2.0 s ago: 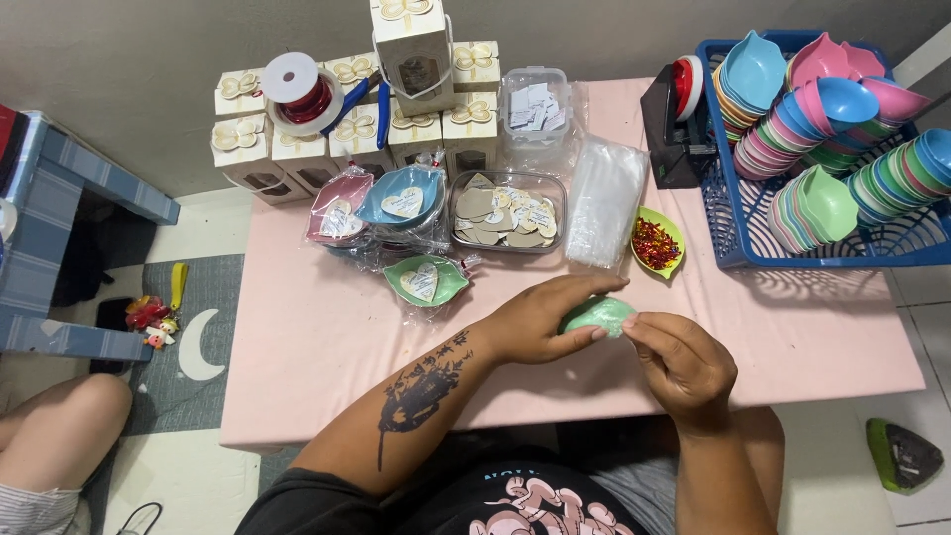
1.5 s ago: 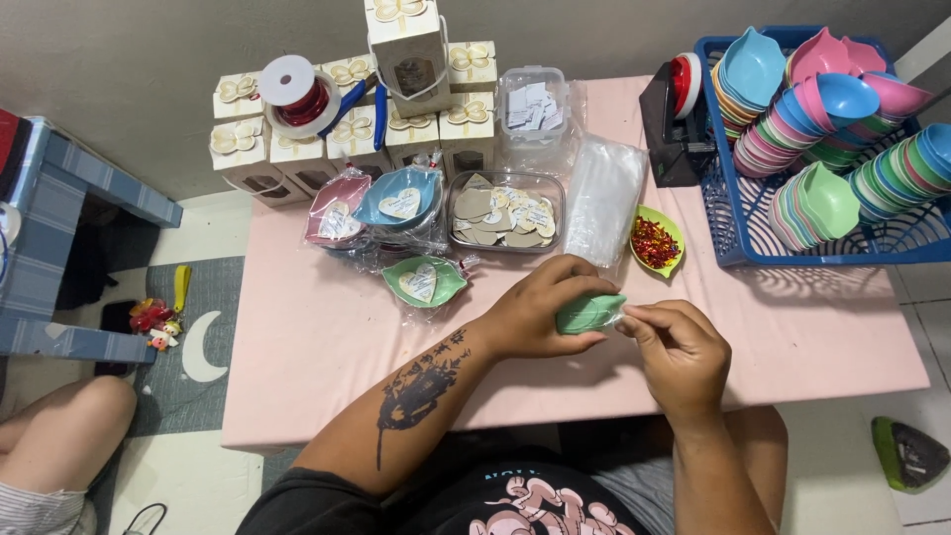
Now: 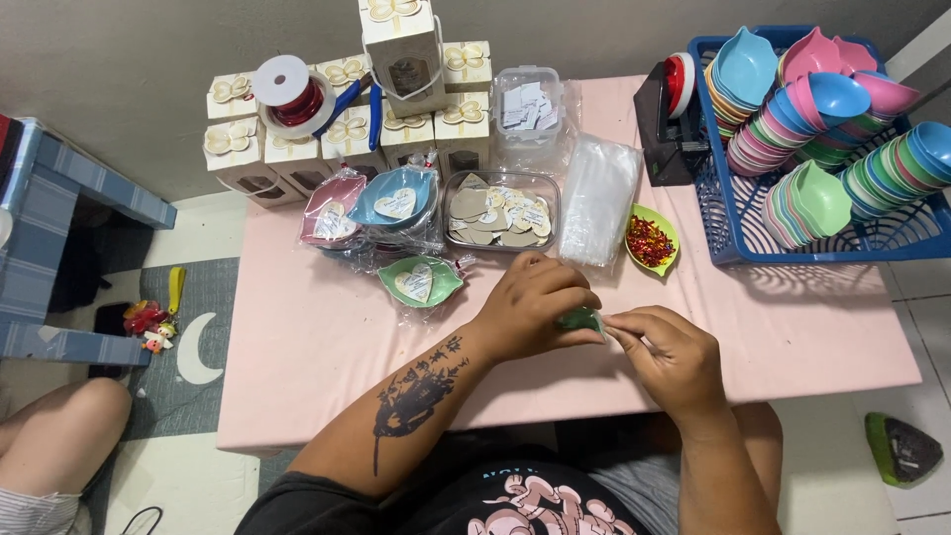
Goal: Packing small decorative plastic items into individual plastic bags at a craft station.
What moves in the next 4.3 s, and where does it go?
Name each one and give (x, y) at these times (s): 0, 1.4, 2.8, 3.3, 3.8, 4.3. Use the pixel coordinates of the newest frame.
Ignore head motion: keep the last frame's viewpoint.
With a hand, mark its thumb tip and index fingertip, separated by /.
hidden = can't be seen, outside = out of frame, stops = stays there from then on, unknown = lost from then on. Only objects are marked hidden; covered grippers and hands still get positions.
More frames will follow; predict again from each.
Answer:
green leaf-shaped dish in clear plastic bag: (581, 320) (574, 349) (570, 316) (567, 303) stops
red metallic twist tie: hidden hidden hidden (616, 253) (568, 257) (576, 263)
left hand: (606, 338)/(592, 304) (599, 327)/(598, 336) (587, 283)/(590, 293) (575, 265)/(587, 272) (560, 259)/(575, 262) (569, 263)/(579, 270)
right hand: (608, 322)/(603, 321) (615, 295)/(614, 285) (651, 215)/(653, 216) (622, 247)/(624, 246) (570, 262)/(577, 253) (578, 269)/(580, 260)

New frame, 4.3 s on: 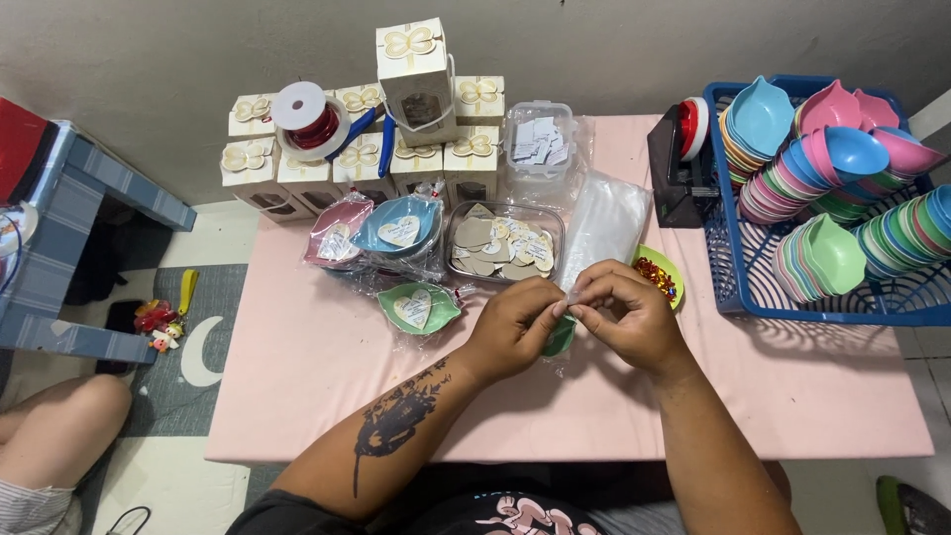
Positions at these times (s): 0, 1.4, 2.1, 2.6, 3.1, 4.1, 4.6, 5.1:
left hand: (563, 303)/(573, 311) (567, 304)/(575, 298) (571, 313)/(573, 306) (569, 308)/(572, 301) (576, 309)/(575, 292) (566, 307)/(567, 299) (562, 297)/(566, 302) (567, 304)/(576, 287)

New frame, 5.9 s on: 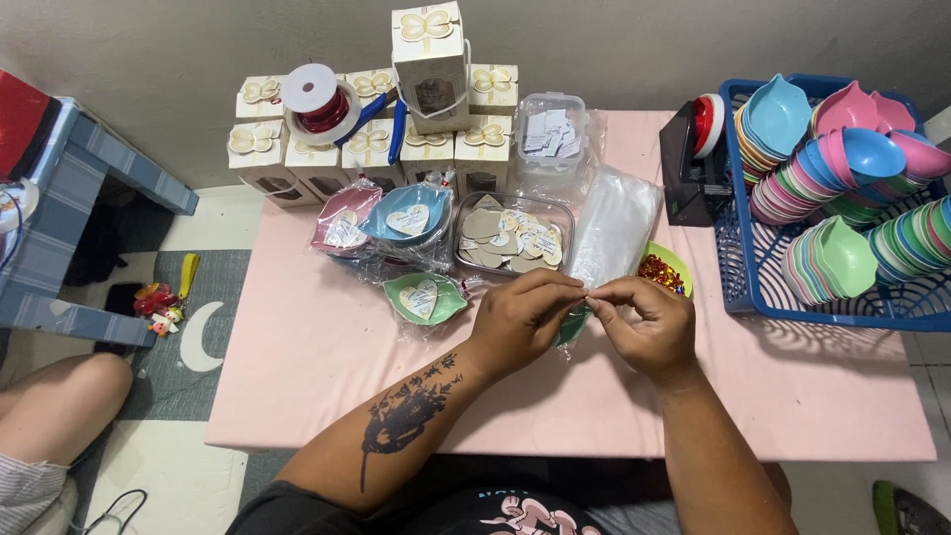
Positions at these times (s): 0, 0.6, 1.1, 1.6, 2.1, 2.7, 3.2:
green leaf-shaped dish in clear plastic bag: (571, 324) (567, 330) (566, 351) (567, 316) (569, 308) (441, 311) (423, 303)
red metallic twist tie: (587, 296) (581, 297) hidden hidden hidden (482, 306) (465, 297)
left hand: (576, 299)/(586, 296) (578, 305)/(580, 297) (576, 313)/(569, 312) (586, 324)/(581, 290) (580, 330)/(590, 288) (472, 330)/(478, 305) (446, 318)/(443, 302)
right hand: (590, 296)/(594, 294) (586, 292)/(586, 290) (583, 299)/(584, 299) (589, 292)/(591, 291) (642, 277)/(629, 265) (624, 275)/(614, 274) (618, 281)/(609, 276)

